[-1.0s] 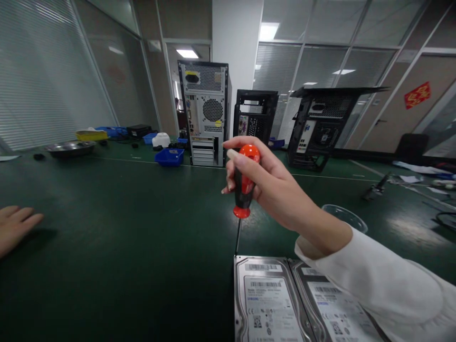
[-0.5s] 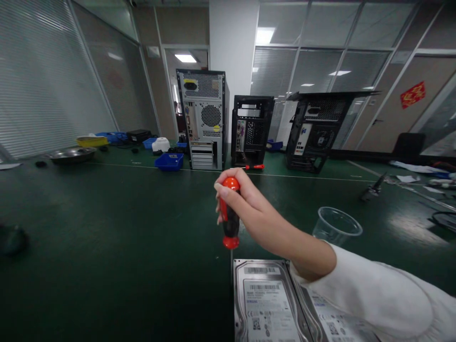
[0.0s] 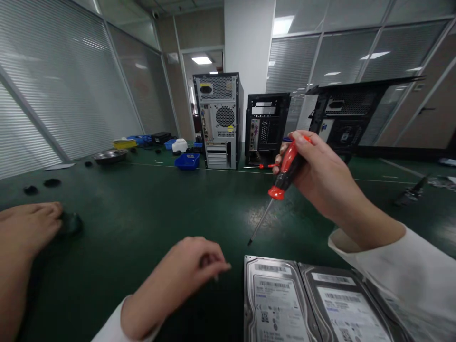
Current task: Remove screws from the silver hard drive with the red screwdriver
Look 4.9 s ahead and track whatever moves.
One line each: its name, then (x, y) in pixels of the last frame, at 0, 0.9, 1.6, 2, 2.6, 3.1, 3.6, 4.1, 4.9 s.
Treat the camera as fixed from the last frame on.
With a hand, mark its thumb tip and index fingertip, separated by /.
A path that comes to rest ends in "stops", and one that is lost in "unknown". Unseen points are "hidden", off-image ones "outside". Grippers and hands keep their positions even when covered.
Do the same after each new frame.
red and black screwdriver: (284, 179) (290, 190) (293, 184) (295, 184) (296, 187) (298, 187) (294, 187) (292, 191) (299, 190)
right hand: (290, 135)/(290, 139) (292, 152)/(288, 154) (294, 149)/(292, 150) (295, 151)/(293, 151) (295, 156)/(292, 156) (297, 155)/(293, 155) (289, 158)/(288, 158) (288, 162)/(286, 161) (293, 161)/(292, 158)

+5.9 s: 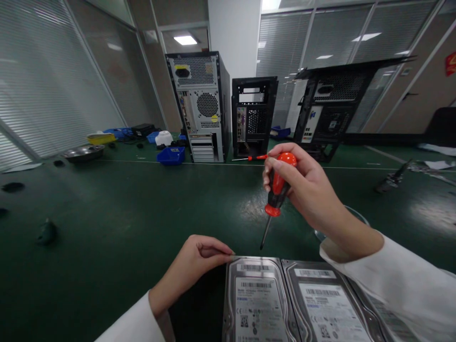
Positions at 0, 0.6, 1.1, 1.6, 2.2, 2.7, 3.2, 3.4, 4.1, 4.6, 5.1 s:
red and black screwdriver: (277, 193) (268, 196) (262, 198) (265, 197) (259, 197) (260, 197) (261, 197) (261, 197) (256, 198) (255, 194) (256, 192)
right hand: (269, 162)/(270, 157) (268, 160)/(269, 157) (262, 165)/(264, 162) (266, 164)/(268, 162) (259, 163)/(261, 161) (261, 164)/(263, 160) (262, 165)/(264, 161) (262, 165)/(265, 161) (253, 167)/(256, 161) (253, 160)/(255, 157) (254, 160)/(257, 156)

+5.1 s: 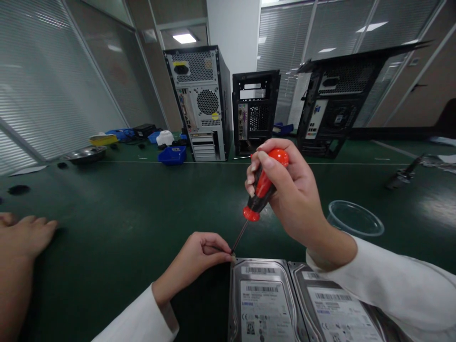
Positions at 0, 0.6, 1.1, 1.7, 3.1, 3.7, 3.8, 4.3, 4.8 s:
red and black screwdriver: (261, 193) (260, 196) (259, 195) (260, 196) (256, 197) (258, 196) (258, 196) (255, 199) (249, 206)
right hand: (259, 157)/(262, 153) (256, 162)/(259, 156) (257, 160)/(260, 155) (254, 161)/(257, 156) (247, 169)/(250, 163) (250, 164)/(253, 157) (249, 164)/(251, 158) (244, 167)/(246, 160) (230, 179)/(231, 169)

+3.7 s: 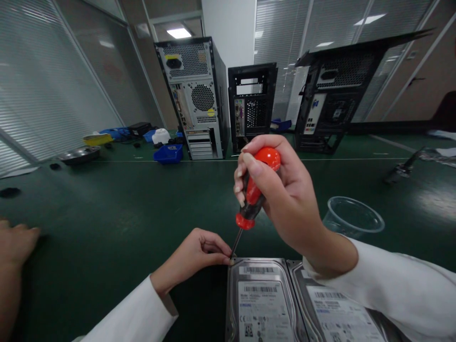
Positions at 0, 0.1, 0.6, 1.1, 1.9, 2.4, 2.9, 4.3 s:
red and black screwdriver: (254, 196) (254, 196) (250, 199) (244, 208) (223, 201) (221, 205) (211, 210) (220, 204)
left hand: (234, 263)/(230, 257) (234, 264)/(230, 257) (235, 263)/(231, 257) (236, 264)/(234, 256) (233, 266)/(233, 259) (229, 265)/(234, 246) (229, 265)/(234, 236) (229, 265)/(233, 239)
right hand: (244, 161)/(247, 154) (243, 162)/(246, 154) (237, 165)/(240, 157) (221, 179)/(223, 167) (214, 161)/(208, 172) (196, 170)/(202, 178) (188, 194)/(194, 188) (198, 165)/(210, 179)

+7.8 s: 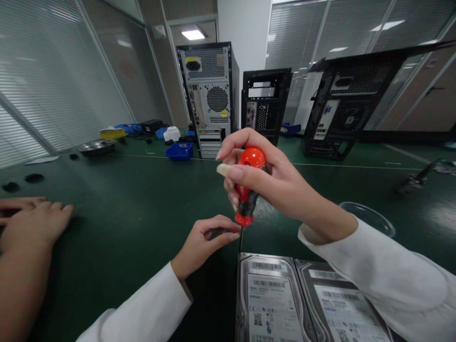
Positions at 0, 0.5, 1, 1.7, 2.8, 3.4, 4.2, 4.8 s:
red and black screwdriver: (248, 194) (249, 199) (242, 199) (238, 196) (239, 202) (234, 200) (231, 194) (229, 196)
left hand: (238, 231)/(239, 231) (205, 204)/(208, 216) (205, 205)/(209, 216) (206, 208)/(211, 218) (209, 211)/(215, 216) (209, 210)/(216, 216) (234, 246)/(239, 236) (244, 255)/(245, 233)
right hand: (225, 172)/(229, 165) (221, 183)/(232, 170) (221, 179)/(224, 173) (224, 161)/(225, 163) (216, 187)/(229, 170) (228, 160)/(223, 163) (233, 148)/(217, 158) (221, 159)/(214, 164)

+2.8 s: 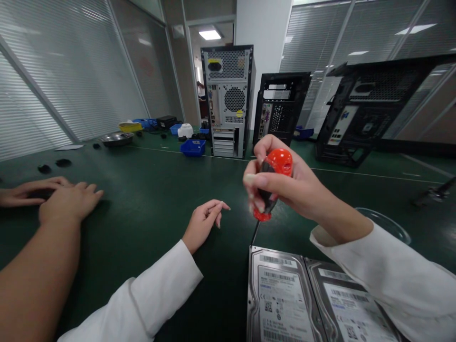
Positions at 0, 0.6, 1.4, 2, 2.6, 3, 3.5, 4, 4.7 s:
red and black screwdriver: (269, 191) (265, 189) (261, 184) (260, 186) (264, 191) (265, 191) (264, 194) (275, 186) (263, 189)
left hand: (225, 204)/(228, 210) (224, 203)/(229, 210) (248, 237)/(251, 230) (257, 247)/(256, 228) (256, 247)/(258, 229) (256, 248)/(259, 230) (251, 244)/(254, 227) (261, 256)/(258, 230) (263, 252)/(256, 233)
right hand: (253, 175)/(259, 164) (263, 154)/(257, 156) (266, 144)/(250, 152) (257, 152)/(247, 157) (258, 166)/(262, 163) (263, 157)/(250, 163) (256, 180)/(259, 169) (255, 166)/(260, 165) (262, 161)/(241, 158)

